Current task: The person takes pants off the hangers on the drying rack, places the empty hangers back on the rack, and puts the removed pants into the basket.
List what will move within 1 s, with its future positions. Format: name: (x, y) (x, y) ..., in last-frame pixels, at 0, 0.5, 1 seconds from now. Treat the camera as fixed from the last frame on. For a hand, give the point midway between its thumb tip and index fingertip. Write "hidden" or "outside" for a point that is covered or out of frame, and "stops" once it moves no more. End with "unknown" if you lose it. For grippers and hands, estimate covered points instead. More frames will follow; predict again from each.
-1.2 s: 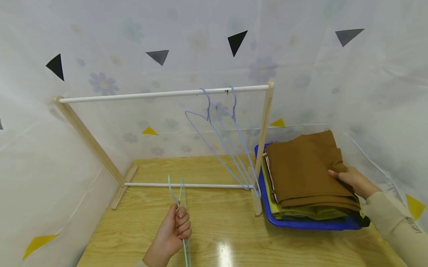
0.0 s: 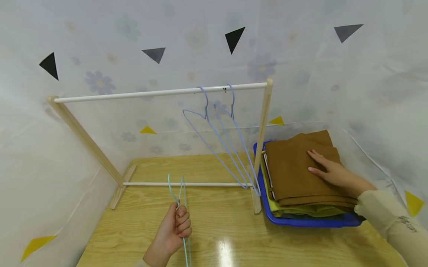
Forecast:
right hand: (310, 161) (302, 171) unknown

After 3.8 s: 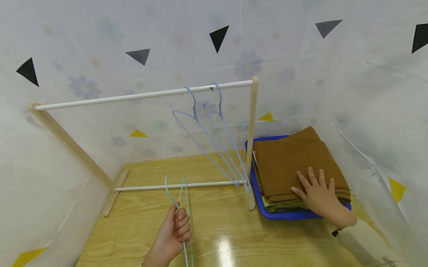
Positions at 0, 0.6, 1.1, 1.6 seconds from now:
right hand: (296, 181) (309, 183) (309, 185) unknown

